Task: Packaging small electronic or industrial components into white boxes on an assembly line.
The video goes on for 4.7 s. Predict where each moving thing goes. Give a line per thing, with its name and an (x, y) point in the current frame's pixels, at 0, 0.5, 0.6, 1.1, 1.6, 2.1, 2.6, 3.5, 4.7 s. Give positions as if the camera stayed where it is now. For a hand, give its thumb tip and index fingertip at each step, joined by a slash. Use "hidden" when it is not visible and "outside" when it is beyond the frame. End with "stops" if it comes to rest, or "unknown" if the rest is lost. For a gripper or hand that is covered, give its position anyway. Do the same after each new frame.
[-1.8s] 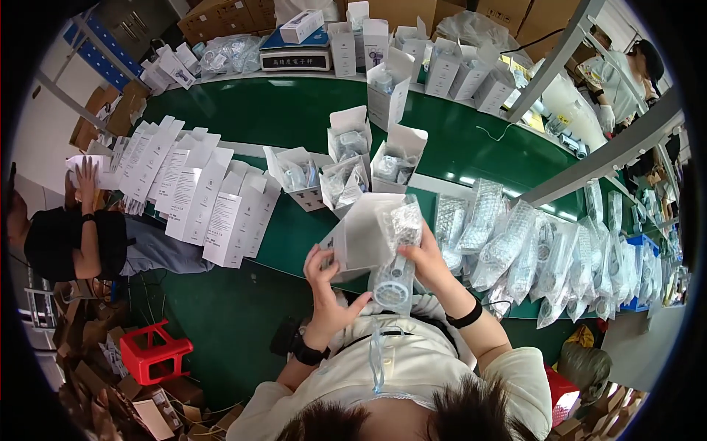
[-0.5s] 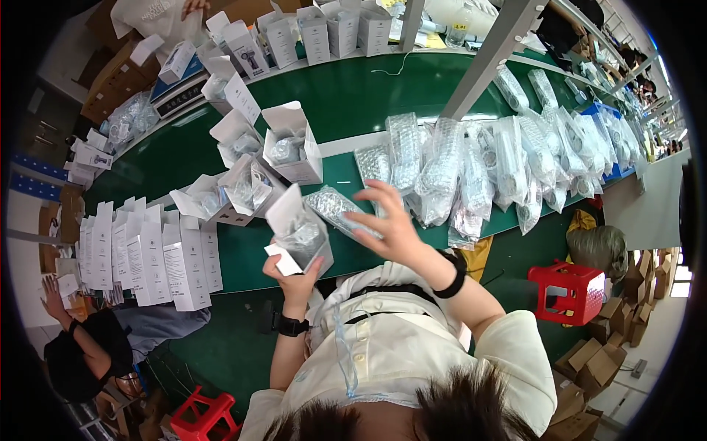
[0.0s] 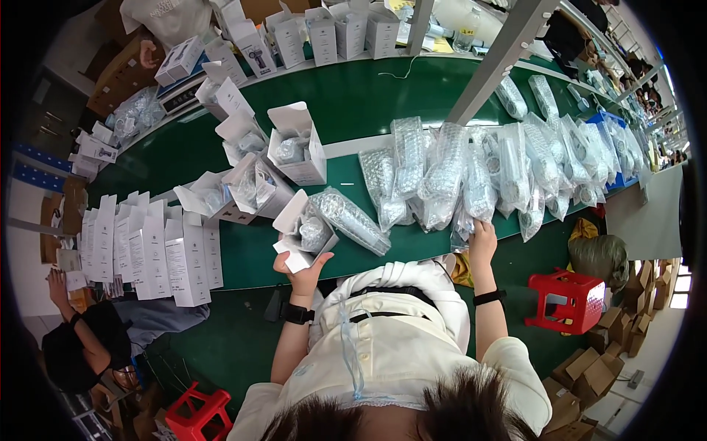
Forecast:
white product box: (305, 232) (288, 235) (287, 233) (278, 242) (284, 248) (364, 53) (312, 65) (203, 51) (203, 51)
white product box: (210, 198) (210, 198) (210, 198) (210, 198) (210, 198) (210, 198) (222, 200) (193, 126) (151, 115)
white product box: (257, 186) (257, 186) (257, 186) (257, 186) (257, 186) (257, 186) (257, 186) (257, 186) (346, 97)
white product box: (296, 147) (296, 147) (296, 147) (296, 147) (296, 147) (296, 147) (296, 147) (334, 122) (324, 76)
small clear accessory bag: (464, 229) (310, 246) (292, 249) (294, 244) (318, 247) hidden hidden hidden hidden
left hand: (329, 253)/(287, 252) (299, 246)/(293, 245) (296, 243)/(292, 244) (290, 241)/(288, 240) (304, 243)/(302, 244) (194, 232)/(160, 202) (243, 215)/(213, 194) (212, 149)/(188, 155) (241, 176)/(229, 169)
right hand: (473, 234)/(477, 221) (352, 243)/(339, 230) (324, 248)/(309, 244) (315, 263)/(308, 251) (341, 263)/(330, 202) (383, 109)/(416, 78) (323, 90)/(357, 62) (347, 113)/(352, 108) (342, 112)/(382, 84)

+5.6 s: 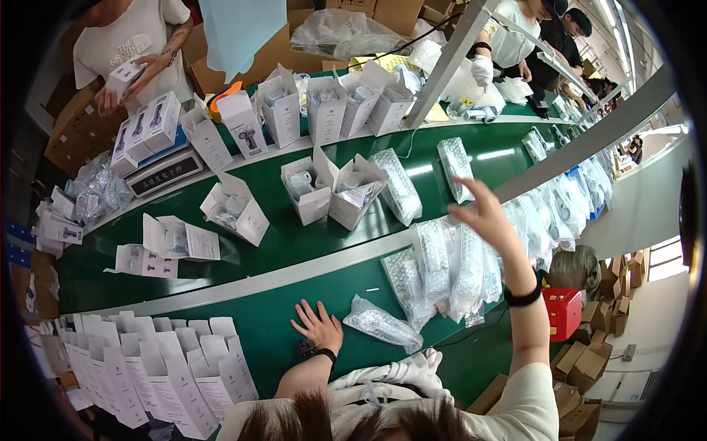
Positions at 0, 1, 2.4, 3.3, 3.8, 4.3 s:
white product box: hidden (224, 394) (360, 320) (331, 280) (320, 295) (315, 301)
bubble-wrapped device: (397, 186) (370, 196) (400, 275) (406, 245) (343, 299) (329, 308)
bubble-wrapped device: (456, 169) (385, 173) (404, 285) stops
small clear accessory bag: hidden hidden hidden hidden (498, 317) (482, 295)
left hand: (333, 317)/(320, 301) (335, 313)/(321, 299) (366, 348)/(335, 313) (351, 304)/(322, 300) (345, 315)/(316, 316) (333, 324)/(303, 315)
right hand: (454, 210)/(456, 179) (364, 193)/(366, 155) (388, 292)/(361, 270) (437, 229)/(439, 210) (372, 320)/(366, 305) (480, 300)/(488, 293)

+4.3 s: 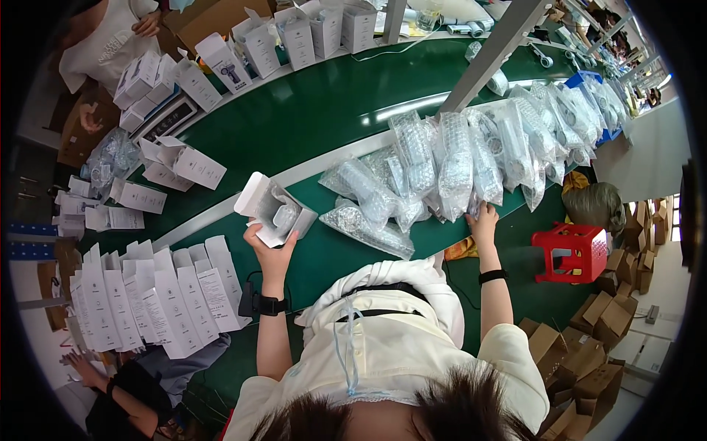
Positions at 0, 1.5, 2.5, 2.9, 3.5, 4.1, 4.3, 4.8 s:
white product box: (275, 212) (283, 208) (202, 198) stops
white product box: hidden (216, 299) (279, 269) (275, 209) (281, 173) (267, 201) (277, 217) (277, 219)
bubble-wrapped device: (488, 68) (488, 68) (488, 68) (428, 75) (309, 82) (278, 191) (282, 218) (280, 221)
small clear accessory bag: (477, 207) (278, 216) hidden hidden hidden hidden hidden hidden
left hand: (294, 234)/(258, 225) (249, 240)/(227, 230) (281, 281)/(264, 258) (296, 241)/(252, 221) (312, 206)/(272, 196) (306, 219)/(266, 219) (304, 232)/(266, 229) (287, 232)/(277, 230)
right hand: (477, 214)/(486, 206) (312, 236)/(284, 209) (313, 135)/(313, 104) (422, 76)/(433, 64) (337, 76)/(351, 48) (285, 222)/(277, 194) (347, 220)/(339, 207) (464, 210)/(474, 208)

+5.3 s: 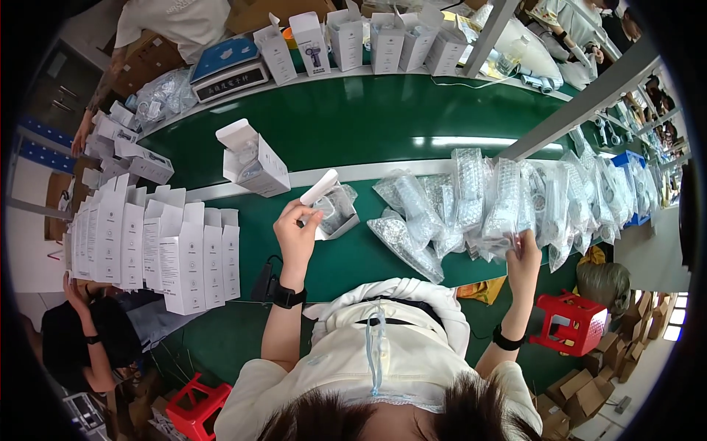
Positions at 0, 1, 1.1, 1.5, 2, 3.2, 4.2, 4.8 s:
white product box: (330, 207) (317, 208) (317, 209) (345, 217) (337, 217) (324, 206) (295, 95) (295, 95)
white product box: hidden hidden hidden hidden (170, 272) (172, 277) (395, 215) (339, 195)
small clear accessory bag: (496, 245) (375, 216) (378, 220) (379, 235) (341, 226) (338, 217) hidden hidden
left hand: (320, 214)/(311, 213) (319, 220)/(312, 219) (316, 222)/(312, 218) (337, 219)/(334, 211) (334, 220)/(328, 214) (200, 275)/(164, 251) (380, 265)/(351, 205) (341, 234)/(314, 197)
right hand: (510, 251)/(514, 246) (358, 208)/(344, 212) (362, 206)/(343, 212) (389, 222)/(365, 218) (356, 221)/(346, 219) (345, 231)/(359, 162) (419, 207)/(397, 199) (452, 117)/(458, 101)

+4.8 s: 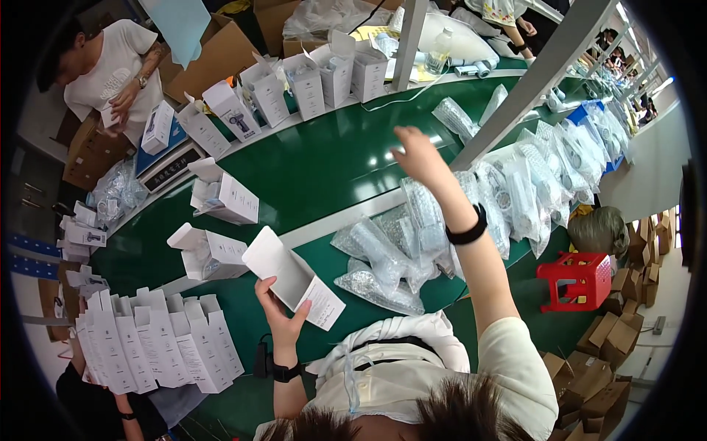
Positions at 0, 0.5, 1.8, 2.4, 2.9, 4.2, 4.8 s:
white product box: (294, 280) (305, 260) (316, 281) (310, 300) (305, 307) (275, 322) (270, 335)
bubble-wrapped device: (455, 119) (455, 130) (325, 288) (316, 301) (312, 312) hidden hidden
small clear accessory bag: hidden hidden hidden (452, 266) (457, 267) (318, 297) (321, 297)
left hand: (312, 305)/(277, 278) (321, 294)/(292, 271) (333, 296)/(298, 290) (324, 309)/(292, 302) (323, 309)/(292, 299) (306, 293)/(299, 294) (224, 347)/(191, 333)
right hand: (394, 150)/(396, 130) (450, 126)/(456, 119) (345, 298)/(337, 279) (451, 264)/(452, 265) (473, 274)/(475, 274) (334, 310)/(324, 297) (337, 314)/(318, 255)

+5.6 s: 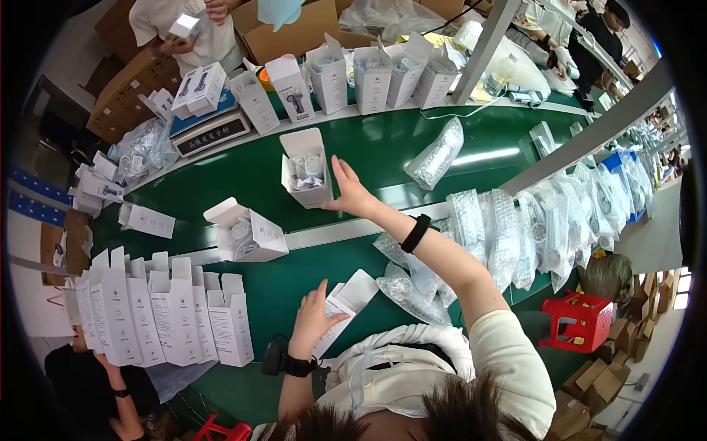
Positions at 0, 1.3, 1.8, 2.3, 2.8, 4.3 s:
white product box: (306, 170) (249, 205) stops
white product box: (341, 310) (342, 267) (348, 265) (337, 274) (336, 303) (327, 299)
bubble-wrapped device: (435, 154) (429, 169) (377, 252) (350, 280) (342, 313) hidden
small clear accessory bag: hidden hidden hidden hidden (478, 280) (340, 308)
left hand: (343, 316)/(325, 282) (359, 283)/(325, 268) (371, 281)/(334, 278) (361, 292)/(323, 290) (345, 314)/(318, 302) (331, 298)/(325, 296)
right hand: (321, 198)/(338, 152) (438, 170)/(439, 142) (376, 235)/(399, 205) (353, 309)/(348, 292) (485, 280)/(484, 285) (356, 322)/(345, 315)

